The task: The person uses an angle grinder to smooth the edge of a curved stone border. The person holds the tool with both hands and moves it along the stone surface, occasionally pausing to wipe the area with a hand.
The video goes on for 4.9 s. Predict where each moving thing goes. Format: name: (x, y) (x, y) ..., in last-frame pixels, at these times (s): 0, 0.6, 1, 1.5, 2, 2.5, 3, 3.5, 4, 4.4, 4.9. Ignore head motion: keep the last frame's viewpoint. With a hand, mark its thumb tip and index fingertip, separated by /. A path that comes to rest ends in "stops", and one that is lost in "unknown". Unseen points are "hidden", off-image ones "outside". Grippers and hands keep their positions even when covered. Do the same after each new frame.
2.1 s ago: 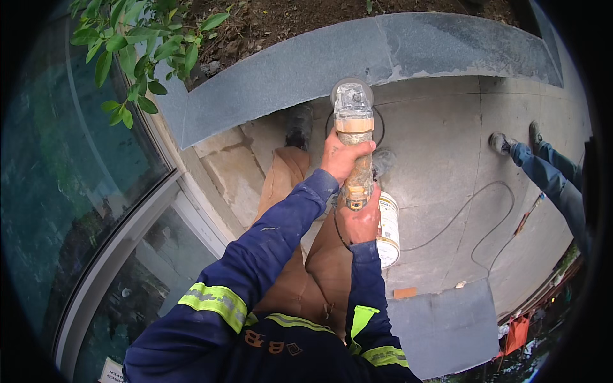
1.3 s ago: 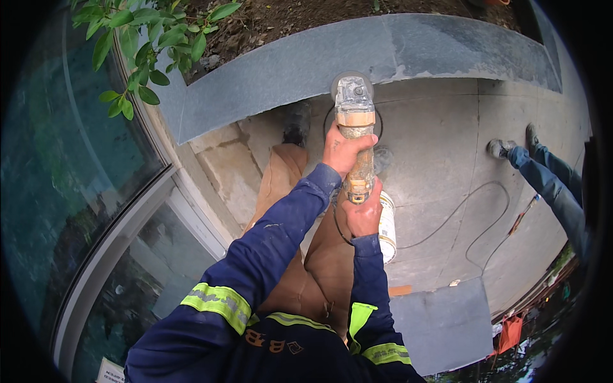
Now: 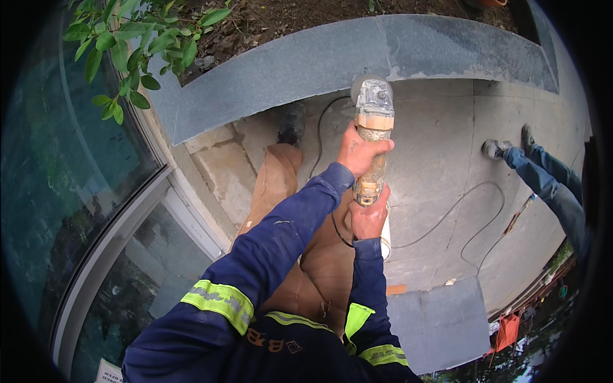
right hand: (355, 199)/(381, 180) (357, 202)/(382, 180) (360, 202)/(383, 179) (361, 203)/(384, 180) (361, 205)/(384, 183) (360, 206)/(384, 183) (361, 209)/(384, 184) (363, 209)/(386, 185) stops

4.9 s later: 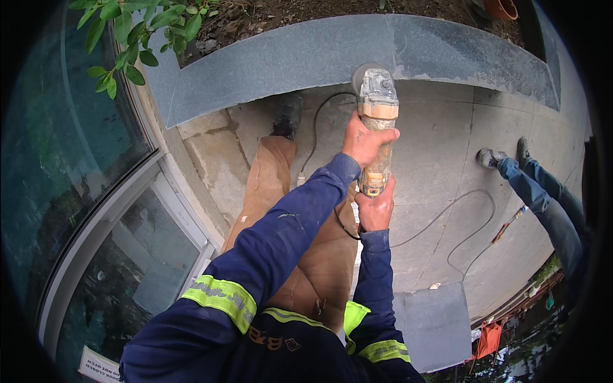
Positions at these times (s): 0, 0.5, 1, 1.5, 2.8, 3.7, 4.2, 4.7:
dusty corded angle grinder: (378, 126) (376, 130) (373, 135) (371, 135) (363, 135) stops
left hand: (396, 133)/(379, 116) (394, 134)/(378, 118) (390, 139)/(375, 123) (390, 139)/(373, 122) (383, 138)/(367, 122) stops

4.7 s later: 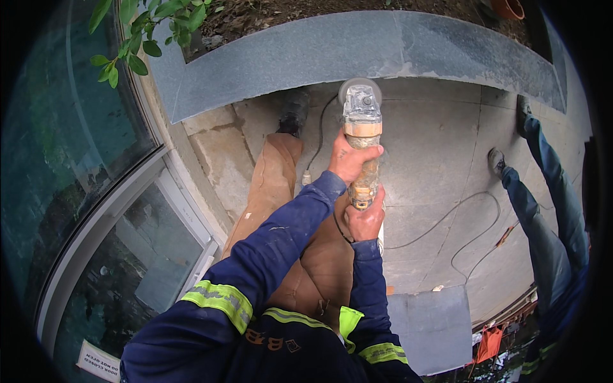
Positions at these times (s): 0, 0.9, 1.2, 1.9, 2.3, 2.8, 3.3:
dusty corded angle grinder: (363, 143) (368, 141) (373, 136) (370, 140) (375, 138) stops
left hand: (381, 149)/(368, 129) (386, 148)/(371, 128) (390, 143)/(374, 123) (387, 147)/(373, 128) (393, 144)/(378, 126) stops

